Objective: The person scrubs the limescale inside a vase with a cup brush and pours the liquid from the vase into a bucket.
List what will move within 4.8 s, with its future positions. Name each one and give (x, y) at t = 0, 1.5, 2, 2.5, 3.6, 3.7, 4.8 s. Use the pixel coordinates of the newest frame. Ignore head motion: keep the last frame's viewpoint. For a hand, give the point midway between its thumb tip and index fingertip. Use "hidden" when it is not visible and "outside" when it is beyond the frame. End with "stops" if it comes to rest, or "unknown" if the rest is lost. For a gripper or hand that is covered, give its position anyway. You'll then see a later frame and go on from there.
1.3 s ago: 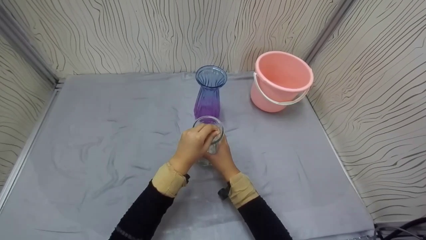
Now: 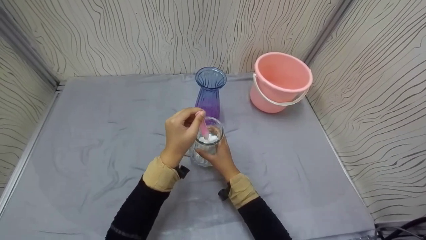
cup brush with pink handle and white sponge head: (206, 133) (188, 117) (174, 115) (169, 117) (152, 116) (151, 118) (151, 125)
left hand: (208, 118) (170, 99) (143, 102) (139, 117) (129, 136) (130, 138) (138, 144)

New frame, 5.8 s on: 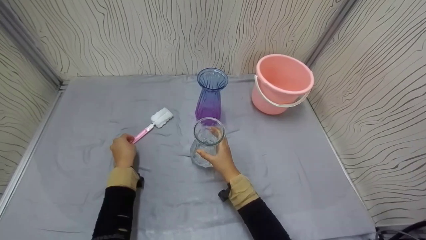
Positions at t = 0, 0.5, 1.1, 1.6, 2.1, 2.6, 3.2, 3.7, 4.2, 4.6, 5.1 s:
clear glass vase: (208, 143) (207, 143) (207, 143) (208, 143) (208, 142) (209, 141) (215, 139) (222, 132) (230, 126) (233, 115) (238, 101)
left hand: (137, 147) (141, 146) (183, 149) (205, 157) (210, 155) (211, 154) (214, 153) (218, 147) (221, 146) (226, 138) (230, 124)
right hand: (209, 144) (210, 144) (209, 144) (210, 144) (210, 144) (215, 148) (217, 150) (225, 141) (236, 131) (241, 121) (248, 106)

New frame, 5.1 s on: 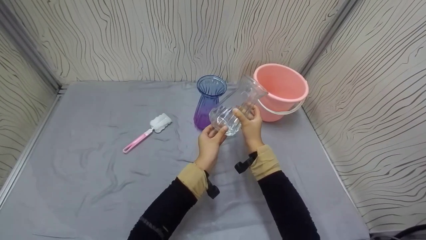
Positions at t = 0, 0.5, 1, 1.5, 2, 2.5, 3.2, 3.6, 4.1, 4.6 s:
clear glass vase: (236, 108) (244, 98) (252, 94) (256, 93) (259, 91) (260, 91) (261, 89) (261, 89) (265, 85) (268, 83)
left hand: (228, 130) (229, 121) (236, 114) (241, 108) (248, 104) (251, 101) (253, 101) (253, 102) (256, 102) (261, 104)
right hand: (245, 113) (253, 103) (260, 100) (264, 97) (269, 94) (273, 93) (274, 92) (275, 93) (280, 91) (286, 87)

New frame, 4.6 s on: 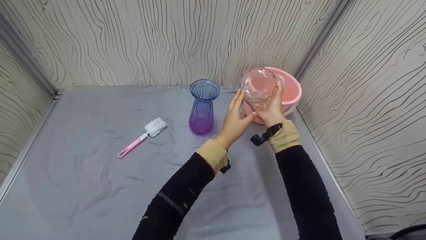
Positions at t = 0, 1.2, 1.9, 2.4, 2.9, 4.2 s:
clear glass vase: (261, 87) (249, 98) (221, 120) (202, 133) (185, 129) (173, 118)
left hand: (254, 107) (231, 113) (206, 131) (189, 142) (175, 141) (169, 132)
right hand: (279, 90) (257, 103) (232, 124) (211, 137) (193, 136) (182, 124)

